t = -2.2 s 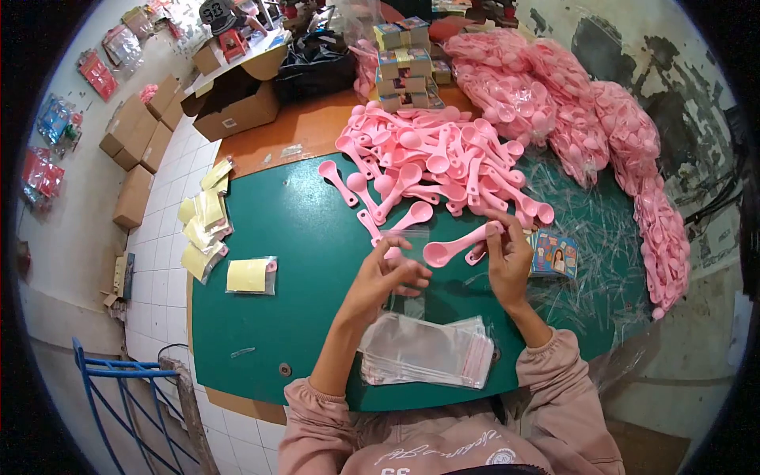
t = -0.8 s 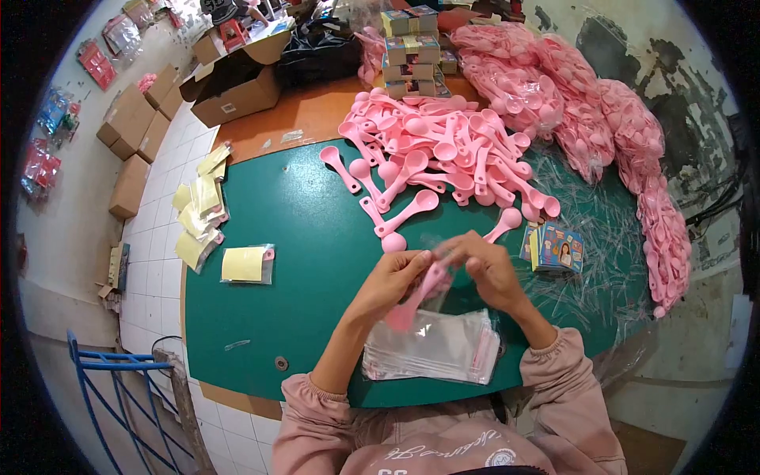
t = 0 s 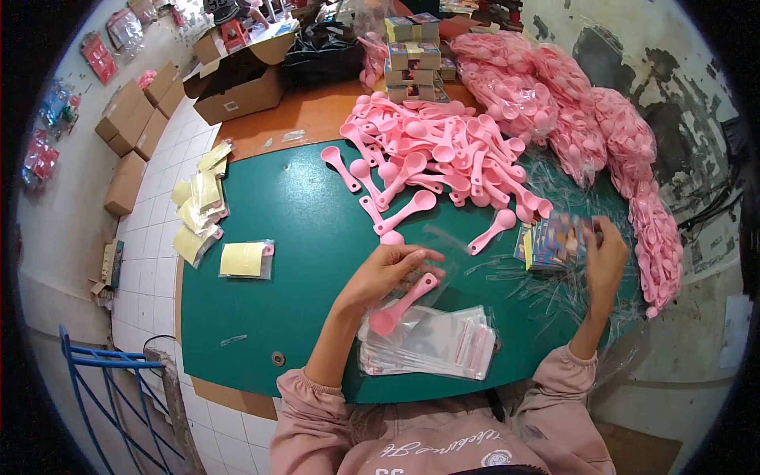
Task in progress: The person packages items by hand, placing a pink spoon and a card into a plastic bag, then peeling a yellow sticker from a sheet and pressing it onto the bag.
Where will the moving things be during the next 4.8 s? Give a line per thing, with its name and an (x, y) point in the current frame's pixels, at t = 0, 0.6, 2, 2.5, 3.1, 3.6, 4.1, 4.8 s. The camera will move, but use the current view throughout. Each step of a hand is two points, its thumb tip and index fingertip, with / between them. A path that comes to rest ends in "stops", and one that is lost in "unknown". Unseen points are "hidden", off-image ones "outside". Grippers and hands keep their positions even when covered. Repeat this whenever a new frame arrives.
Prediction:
pink plastic spoon: (403, 304) (406, 307) (401, 311) (394, 327) (396, 328) (390, 323) (394, 318) (425, 300)
clear plastic bag: (413, 289) (418, 290) (416, 295) (420, 312) (421, 312) (420, 310) (421, 303) (437, 289)
picture card with yellow back: (568, 239) (474, 225) (474, 265) (443, 302) (449, 298) (448, 295) (446, 289) (435, 285)
left hand: (426, 250)/(439, 261) (430, 256)/(444, 268) (431, 259)/(439, 274) (445, 286)/(449, 259) (446, 287)/(444, 236) (444, 287)/(442, 259) (432, 282)/(435, 254) (405, 293)/(413, 245)
right hand: (590, 228)/(594, 220) (500, 217)/(497, 208) (497, 251)/(491, 243) (459, 287)/(465, 275) (462, 286)/(467, 275) (459, 286)/(464, 277) (461, 281)/(468, 272) (457, 284)/(454, 271)

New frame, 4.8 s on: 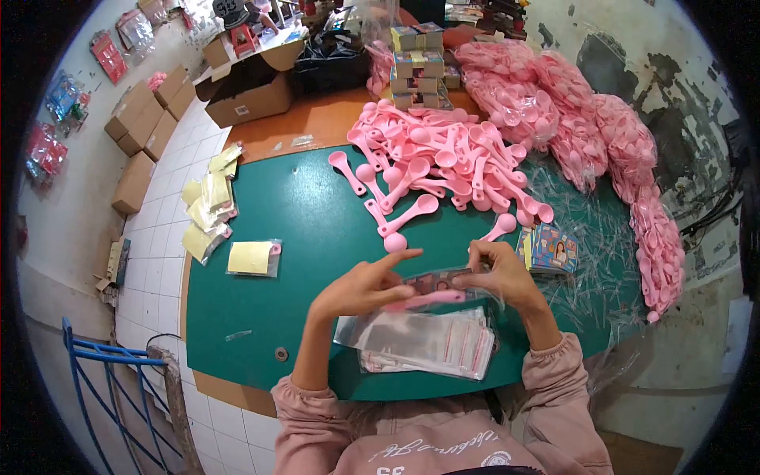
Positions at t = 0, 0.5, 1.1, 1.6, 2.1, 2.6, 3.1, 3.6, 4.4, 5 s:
pink plastic spoon: (425, 299) (447, 298) hidden hidden (437, 318) (454, 326) (462, 336) (465, 333) (307, 252) (294, 236)
clear plastic bag: (437, 289) (455, 288) (430, 278) (430, 287) (425, 298) (437, 309) (443, 309) (437, 311) (285, 246) (274, 229)
picture card with yellow back: (436, 285) (448, 284) (431, 264) (429, 277) (423, 284) (434, 295) (442, 305) (435, 308) (283, 243) (272, 227)
pink plastic spoon: (495, 233) (495, 233) (495, 233) (495, 233) (495, 233) (495, 233) (495, 233) (495, 233) (493, 237) (489, 249)
clear plastic bag: hidden hidden hidden hidden hidden hidden hidden (397, 328) (397, 328) (425, 312)
left hand: (406, 292)/(414, 246) (413, 300)/(419, 260) (411, 331)/(399, 291) (418, 330)/(412, 286) (417, 341)/(438, 325) (416, 356)/(430, 337) (432, 351)/(427, 339) (437, 348)/(427, 342) (301, 300)/(287, 275) (442, 305)/(441, 296)
right hand: (457, 284)/(454, 271) (466, 277)/(475, 272) (427, 337)/(427, 322) (429, 351)/(434, 340) (591, 221)/(590, 217) (464, 338)/(466, 325) (470, 344)/(471, 336) (469, 324)/(475, 321) (486, 254)/(473, 239) (510, 232)/(505, 222)

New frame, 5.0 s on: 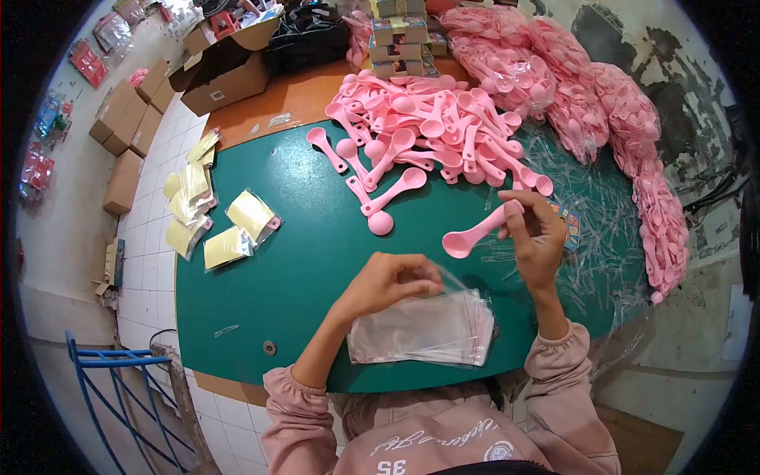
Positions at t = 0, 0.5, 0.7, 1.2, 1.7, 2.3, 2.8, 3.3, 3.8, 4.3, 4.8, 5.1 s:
pink plastic spoon: (482, 228) (467, 240) (466, 242) (454, 257) (401, 295) (405, 293) (405, 303) (405, 301) (399, 302) (393, 297) (392, 299) (393, 304)
clear plastic bag: (416, 297) (417, 292) (420, 293) (424, 280) (413, 275) (419, 269) (421, 274) (421, 274) (415, 282) (408, 278) (412, 280) (411, 291)
picture card with yellow back: (570, 228) (570, 228) (570, 228) (570, 228) (570, 228) (577, 227) (496, 211) (490, 221) (465, 261) (450, 257) (440, 261) (414, 296)
left hand: (433, 290)/(432, 280) (429, 272)/(427, 259) (431, 277)/(431, 264) (433, 266)/(439, 248) (420, 251)/(432, 261) (417, 248)/(437, 251) (427, 258)/(445, 265) (422, 258)/(442, 266) (418, 257)/(433, 267) (409, 251)/(425, 260) (414, 264)/(422, 270) (422, 272)/(429, 241)
right hand: (506, 208)/(501, 197) (501, 218)/(499, 206) (502, 218)/(500, 205) (478, 227)/(480, 213) (443, 286)/(440, 261) (592, 224)/(601, 213) (526, 200)/(527, 190) (521, 203)/(528, 192) (496, 229)/(493, 217) (486, 223)/(483, 215) (468, 229)/(467, 219) (442, 266)/(439, 257)

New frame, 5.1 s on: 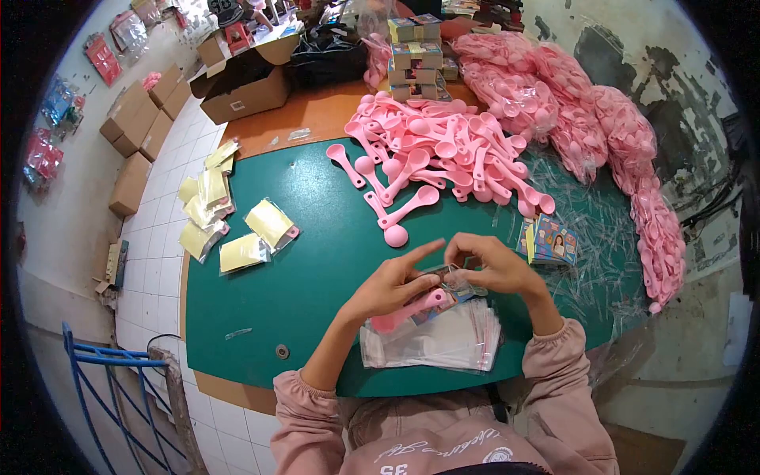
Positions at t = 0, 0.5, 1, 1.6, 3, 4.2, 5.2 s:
pink plastic spoon: (408, 310) (436, 264) (447, 264) hidden hidden (432, 249) (438, 270)
clear plastic bag: (425, 299) (445, 256) (430, 248) (428, 242) (420, 237) stops
picture card with yellow back: (435, 297) (441, 252) (427, 235) (425, 225) (418, 223) (423, 220) (417, 233)
left hand: (437, 280)/(442, 253) (403, 265)/(406, 235) (419, 275)/(398, 235) (423, 286)/(406, 246) (406, 267)/(399, 249) (400, 266)/(398, 243) (414, 278)/(407, 274)
right hand: (455, 275)/(453, 266) (471, 257)/(471, 249) (455, 281)/(434, 258) (440, 267)/(423, 252) (425, 277)/(428, 270) (443, 263)/(446, 251) (447, 257)/(451, 260)

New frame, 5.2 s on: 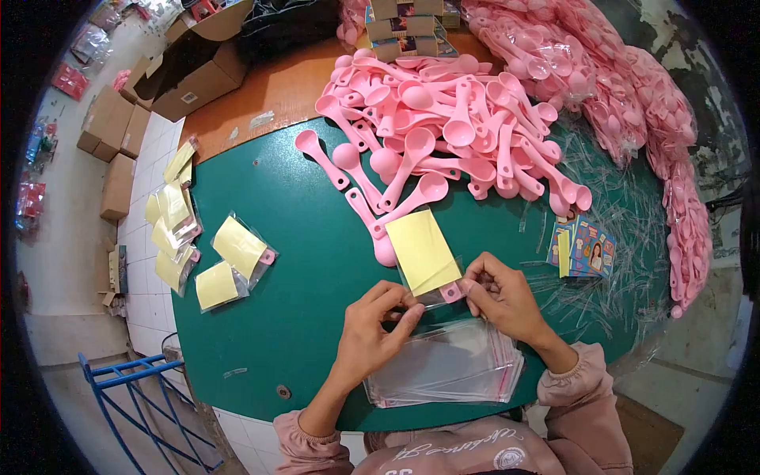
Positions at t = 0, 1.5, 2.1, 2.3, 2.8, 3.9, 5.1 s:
pink plastic spoon: (450, 291) (262, 237) (240, 239) stops
clear plastic bag: (425, 258) (232, 242) (220, 250) stops
picture card with yellow back: (423, 251) (227, 240) (216, 251) stops
pink plastic spoon: hidden hidden hidden hidden (573, 171) (483, 258) (461, 283)
clear plastic bag: hidden (443, 362) (448, 357) (446, 348) (444, 341) (436, 316) (445, 297)
left hand: (421, 314)/(413, 309) (233, 294)/(209, 285) (476, 335)/(472, 316) (466, 326)/(461, 314) (454, 317)/(466, 310) (431, 277)/(423, 246) (430, 291)/(438, 281)
right hand: (463, 286)/(467, 287) (555, 161)/(558, 148) (530, 185)/(535, 160) (525, 184)/(531, 156) (598, 187)/(594, 166) (522, 238)/(517, 232) (486, 256)/(502, 242)

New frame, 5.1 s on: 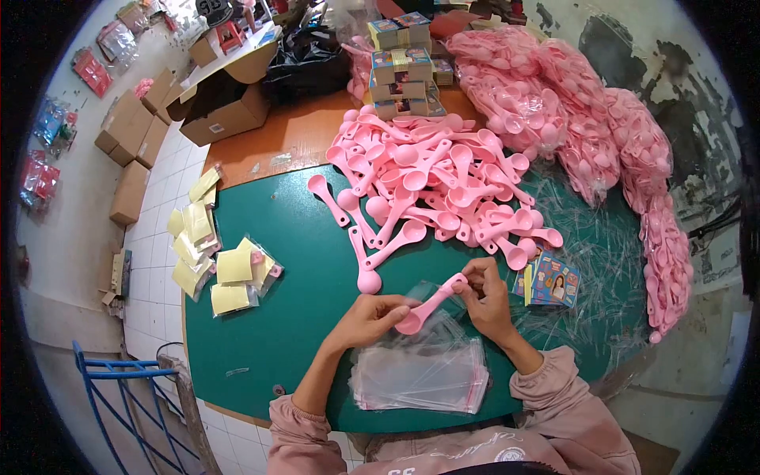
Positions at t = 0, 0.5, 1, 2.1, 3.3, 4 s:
pink plastic spoon: (431, 304) (406, 320) (411, 316) (398, 341) (403, 357) (441, 344)
clear plastic bag: (419, 316) (416, 323) (414, 315) (413, 326) (415, 348) (452, 333)
picture card with yellow back: (555, 281) (555, 281) (555, 281) (557, 278) (436, 330) (435, 322)
left hand: (407, 309)/(415, 304) (407, 299)/(418, 304) (403, 289)/(421, 284) (424, 298)/(436, 303) (434, 321)/(439, 296) (404, 360)/(418, 300)
right hand: (452, 283)/(466, 272) (455, 314)/(434, 292) (434, 313)/(436, 284) (577, 274)/(582, 266) (453, 330)/(449, 319) (463, 324)/(462, 312)

